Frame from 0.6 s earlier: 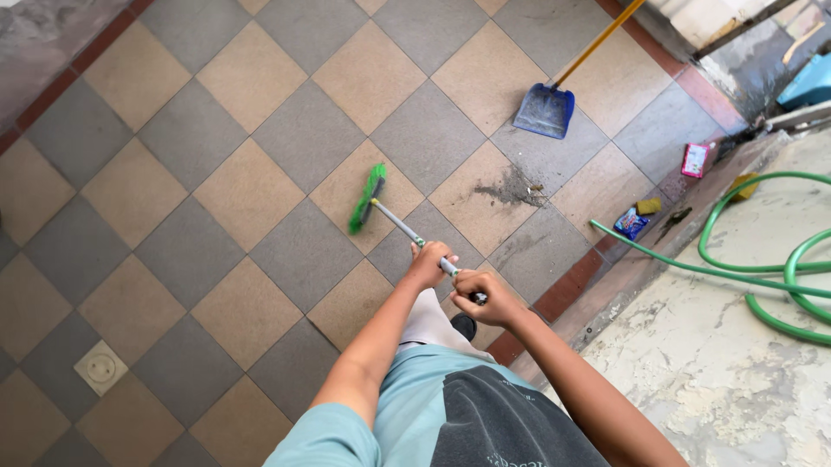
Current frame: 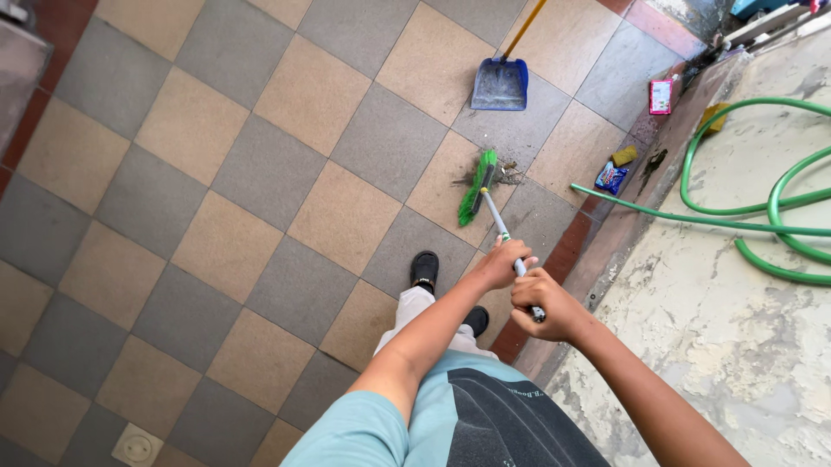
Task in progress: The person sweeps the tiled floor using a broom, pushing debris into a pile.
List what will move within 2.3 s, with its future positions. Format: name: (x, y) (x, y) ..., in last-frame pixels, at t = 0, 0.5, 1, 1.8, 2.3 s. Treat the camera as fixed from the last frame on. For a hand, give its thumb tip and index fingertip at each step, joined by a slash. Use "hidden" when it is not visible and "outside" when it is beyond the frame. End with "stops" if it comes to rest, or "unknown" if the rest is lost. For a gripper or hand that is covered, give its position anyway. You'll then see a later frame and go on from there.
green-bristled broom with gray handle: (495, 214) (455, 143) (469, 153) (597, 145) (624, 157)
left hand: (533, 261)/(521, 264) (515, 191)/(497, 199) (502, 229)/(495, 224) (570, 223)/(579, 218) (625, 232)/(633, 221)
right hand: (520, 311)/(538, 312) (512, 232)/(532, 247) (502, 243)/(512, 255) (592, 225)/(598, 241) (647, 222)/(654, 237)

